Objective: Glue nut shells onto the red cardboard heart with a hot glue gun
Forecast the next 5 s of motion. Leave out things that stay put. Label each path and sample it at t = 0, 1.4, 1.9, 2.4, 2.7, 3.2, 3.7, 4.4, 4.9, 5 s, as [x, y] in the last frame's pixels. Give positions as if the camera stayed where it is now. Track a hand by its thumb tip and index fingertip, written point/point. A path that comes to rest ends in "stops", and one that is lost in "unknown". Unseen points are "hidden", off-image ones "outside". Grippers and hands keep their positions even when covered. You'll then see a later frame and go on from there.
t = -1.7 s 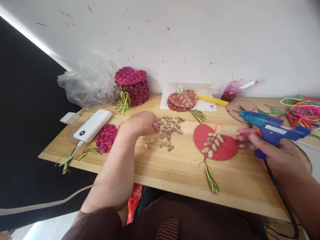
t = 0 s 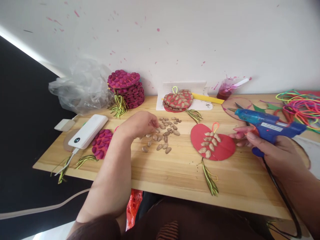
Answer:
blue hot glue gun: [269, 126] [279, 127] [285, 127] [285, 126] [286, 122] [288, 120] [292, 121] outside outside outside
tan nut shell: hidden hidden hidden hidden hidden hidden [175, 129] [184, 117] [188, 118] [185, 117]
tan nut shell: hidden hidden [173, 134] [178, 144] stops
left hand: [150, 128]/[156, 128] [153, 130]/[157, 130] [166, 133]/[170, 135] [171, 130]/[171, 132] [161, 121]/[164, 122] [170, 128]/[174, 131] [174, 126]/[176, 128] [187, 119]/[183, 119] [188, 121]/[184, 117] [189, 121]/[185, 117]

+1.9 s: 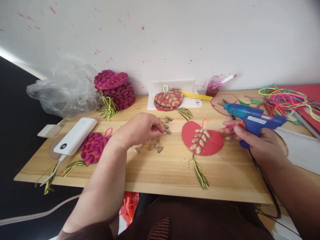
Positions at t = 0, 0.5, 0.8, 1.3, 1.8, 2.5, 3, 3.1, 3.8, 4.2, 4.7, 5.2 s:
blue hot glue gun: [254, 120] [252, 120] [252, 119] [252, 119] [252, 119] [258, 117] [262, 118] [256, 116] outside outside outside outside
black scissors: [223, 104] [223, 104] [223, 104] [223, 104] [223, 104] [223, 104] [223, 104] [223, 104] [223, 104] [223, 104] [237, 115] [268, 114]
tan nut shell: hidden hidden hidden hidden [166, 128] [172, 116] [174, 117] [171, 116] [176, 118] [175, 117] [178, 118] [184, 124]
tan nut shell: [165, 133] [169, 142] stops
left hand: [157, 132]/[161, 134] [162, 129]/[162, 131] [152, 121]/[155, 122] [161, 127]/[166, 130] [165, 125]/[168, 127] [175, 118]/[172, 117] [176, 119]/[173, 115] [176, 120]/[173, 115] [181, 118]/[178, 117] [178, 119]/[176, 116] [176, 122]/[175, 117] [182, 127]/[181, 122]
right hand: [232, 127]/[226, 125] [232, 127]/[226, 126] [232, 127]/[227, 126] [232, 126]/[226, 125] [232, 126]/[226, 127] [233, 124]/[227, 125] [232, 125]/[225, 123] [230, 126]/[224, 123] [308, 165]/[310, 149] [318, 178]/[312, 148] [240, 119]/[241, 114] [248, 127]/[249, 129]

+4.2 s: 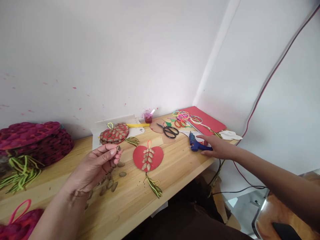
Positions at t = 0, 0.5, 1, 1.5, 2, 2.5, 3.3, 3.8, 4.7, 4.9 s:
black scissors: [168, 130] [167, 130] [173, 127] [145, 147] [148, 140] [148, 144] [147, 162] [145, 162] [149, 154] [152, 162]
tan nut shell: [119, 148] [122, 148] [127, 151] [131, 158] [135, 152] [135, 153] [123, 147] [125, 146] [119, 198] [119, 198]
left hand: [120, 149]/[119, 147] [118, 152]/[119, 149] [121, 154]/[122, 150] [127, 160]/[127, 155] [131, 156]/[129, 153] [132, 159]/[129, 152] [120, 149]/[119, 147] [123, 151]/[119, 146] [123, 149]/[124, 146] [125, 174]/[127, 174]
right hand: [202, 151]/[196, 137] [168, 133]/[168, 129] [166, 137]/[168, 138] [132, 163]/[133, 157] [132, 156]/[135, 152] [131, 153]/[136, 157] [137, 172]/[145, 168] [138, 171]/[149, 166] [137, 161]/[147, 163] [142, 169]/[149, 169]

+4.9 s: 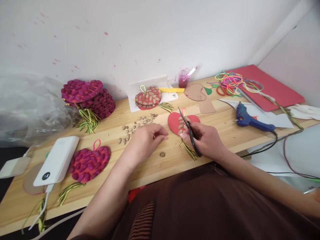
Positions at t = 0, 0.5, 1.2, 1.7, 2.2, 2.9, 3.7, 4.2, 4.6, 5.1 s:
black scissors: [189, 130] [191, 140] [215, 113] [205, 111] [208, 114] [196, 126] [192, 125] stops
tan nut shell: [162, 154] [173, 145] [197, 126] [188, 117] [189, 118] [179, 114] [178, 114] [176, 115] stops
left hand: [165, 136]/[167, 137] [164, 156]/[168, 157] [194, 125]/[185, 119] [188, 124]/[184, 118] [187, 123]/[184, 118] [177, 118]/[171, 109] [177, 120]/[170, 110] [176, 119]/[168, 110] [176, 118]/[163, 107] [176, 117]/[164, 106]
right hand: [181, 135]/[187, 136] [183, 148]/[188, 146] [193, 129]/[192, 122] [188, 113]/[185, 117] [190, 117]/[187, 118] [188, 136]/[199, 132] [189, 129]/[198, 127] [186, 130]/[197, 128] [188, 130]/[199, 129] [188, 126]/[200, 127]

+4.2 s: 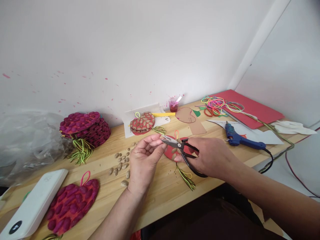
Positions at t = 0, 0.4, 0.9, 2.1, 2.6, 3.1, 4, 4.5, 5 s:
black scissors: [183, 149] [183, 148] [183, 146] [180, 136] [178, 138] [187, 144] [182, 149] stops
tan nut shell: [165, 141] [164, 141] [163, 141] [175, 150] [173, 149] [167, 143] [159, 138] stops
left hand: [165, 145]/[158, 136] [165, 144]/[154, 133] [165, 143]/[155, 132] [176, 151]/[172, 144] [174, 149]/[170, 145] [167, 145]/[163, 140] [159, 140]/[155, 134] [161, 141]/[156, 136] [162, 141]/[155, 138]
right hand: [177, 155]/[189, 151] [180, 154]/[191, 153] [179, 150]/[192, 150] [176, 150]/[183, 148] [174, 148]/[186, 148] [182, 152]/[192, 148] [178, 154]/[190, 156] [178, 152]/[189, 154] [176, 152]/[188, 154]

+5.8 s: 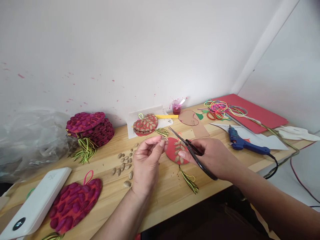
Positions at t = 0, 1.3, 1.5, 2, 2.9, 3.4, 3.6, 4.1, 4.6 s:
black scissors: [190, 149] [183, 152] [183, 152] [185, 150] [190, 149] [188, 149] [190, 148] [191, 151] [191, 151]
tan nut shell: [165, 139] [165, 141] [165, 141] [166, 141] [169, 144] [169, 144] [170, 144] [172, 149] [173, 150]
left hand: [164, 142]/[159, 138] [165, 144]/[157, 139] [165, 144]/[157, 139] [166, 143]/[157, 139] [170, 145]/[164, 141] [170, 146]/[165, 139] [171, 146]/[166, 139] [174, 152]/[173, 141] [174, 153]/[173, 142]
right hand: [181, 153]/[194, 160] [175, 156]/[191, 158] [176, 156]/[192, 159] [180, 156]/[194, 157] [190, 153]/[199, 154] [189, 152]/[198, 154] [189, 152]/[198, 153] [188, 158]/[200, 156] [187, 160]/[200, 156]

